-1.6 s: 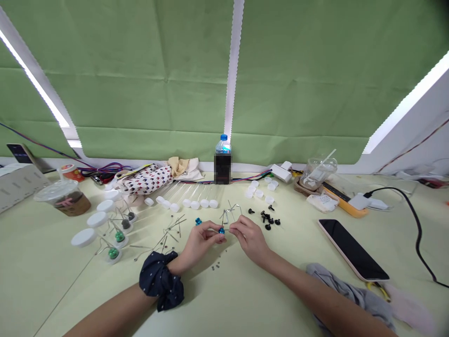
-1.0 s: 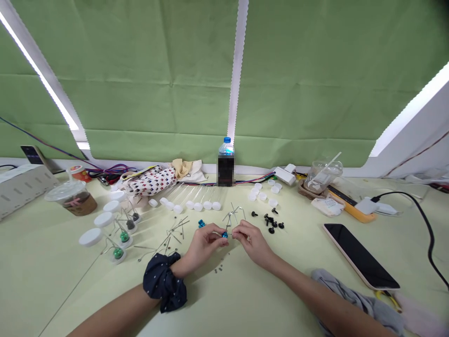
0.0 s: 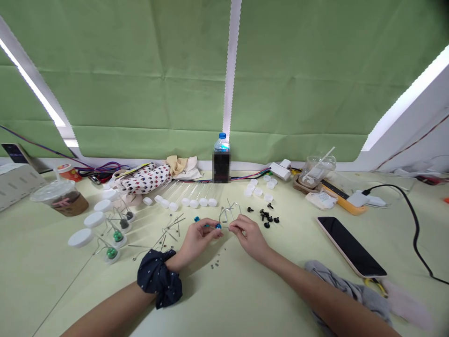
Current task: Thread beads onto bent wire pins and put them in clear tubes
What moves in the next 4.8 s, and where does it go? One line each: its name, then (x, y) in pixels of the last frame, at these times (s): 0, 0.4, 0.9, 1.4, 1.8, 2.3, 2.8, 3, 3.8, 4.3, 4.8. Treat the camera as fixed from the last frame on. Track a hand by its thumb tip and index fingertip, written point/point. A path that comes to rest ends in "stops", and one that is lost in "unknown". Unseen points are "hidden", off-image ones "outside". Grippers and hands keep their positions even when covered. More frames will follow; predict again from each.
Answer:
small silver hex key: (227, 227) (230, 231) (231, 234) stops
black thumb screw: (250, 210) (250, 210) (250, 210) (250, 210) (249, 211) (249, 212) (248, 213) (247, 214) (247, 216) (232, 216) (228, 223)
left hand: (220, 230)/(220, 225) (215, 220)/(216, 216) (213, 220)/(217, 214) (214, 221)/(216, 215) (214, 221)/(216, 215) (214, 220)/(216, 212) (212, 220)/(216, 213) (214, 220)/(218, 214) (214, 221)/(216, 216) (214, 223)/(215, 216) (217, 226)/(218, 220)
right hand: (231, 225)/(230, 232) (232, 229)/(231, 235) (232, 233)/(232, 238) (232, 236)/(231, 238) (237, 221)/(235, 218) (246, 216)/(244, 207) (246, 216)/(243, 212) (247, 217)/(241, 214) (246, 218)/(243, 217) (234, 220)/(231, 215) (230, 227)/(227, 221)

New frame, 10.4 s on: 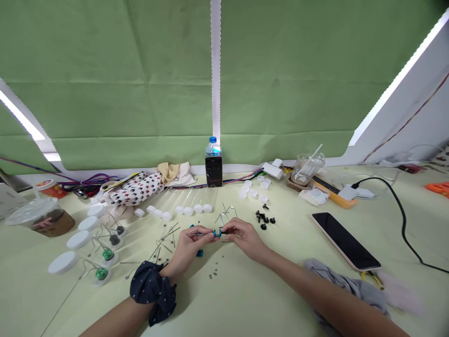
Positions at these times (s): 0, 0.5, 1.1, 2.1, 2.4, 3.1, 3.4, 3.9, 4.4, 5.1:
right hand: (225, 236)/(222, 233) (224, 231)/(222, 233) (227, 230)/(226, 230) (226, 231)/(224, 233) (228, 228)/(228, 229) (225, 229)/(226, 230) (227, 228)/(227, 235) (228, 227)/(229, 232) (224, 235)/(225, 232) (226, 228)/(227, 232)

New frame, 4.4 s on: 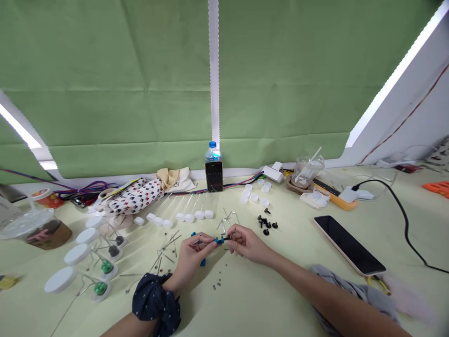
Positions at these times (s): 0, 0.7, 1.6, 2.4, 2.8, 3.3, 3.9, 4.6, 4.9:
right hand: (227, 243)/(229, 240) (229, 237)/(230, 240) (230, 239)/(230, 244) (229, 239)/(231, 244) (228, 240)/(231, 246) (230, 236)/(231, 243) (228, 245)/(230, 246) (230, 240)/(234, 250) (231, 237)/(231, 239)

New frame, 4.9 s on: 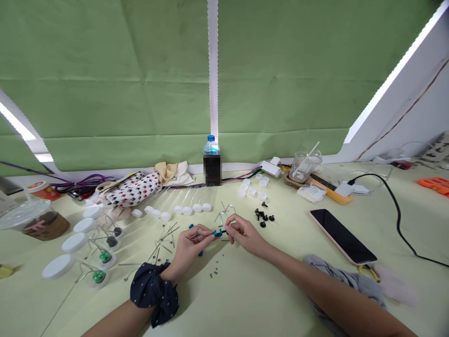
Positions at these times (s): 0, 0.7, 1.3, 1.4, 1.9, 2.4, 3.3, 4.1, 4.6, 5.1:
right hand: (228, 227)/(228, 229) (227, 228)/(226, 238) (225, 232)/(229, 240) (226, 231)/(230, 239) (227, 228)/(226, 229) (228, 226)/(226, 232) (226, 232)/(226, 237) (225, 232)/(222, 226) (224, 234)/(221, 228) (224, 236)/(223, 235)

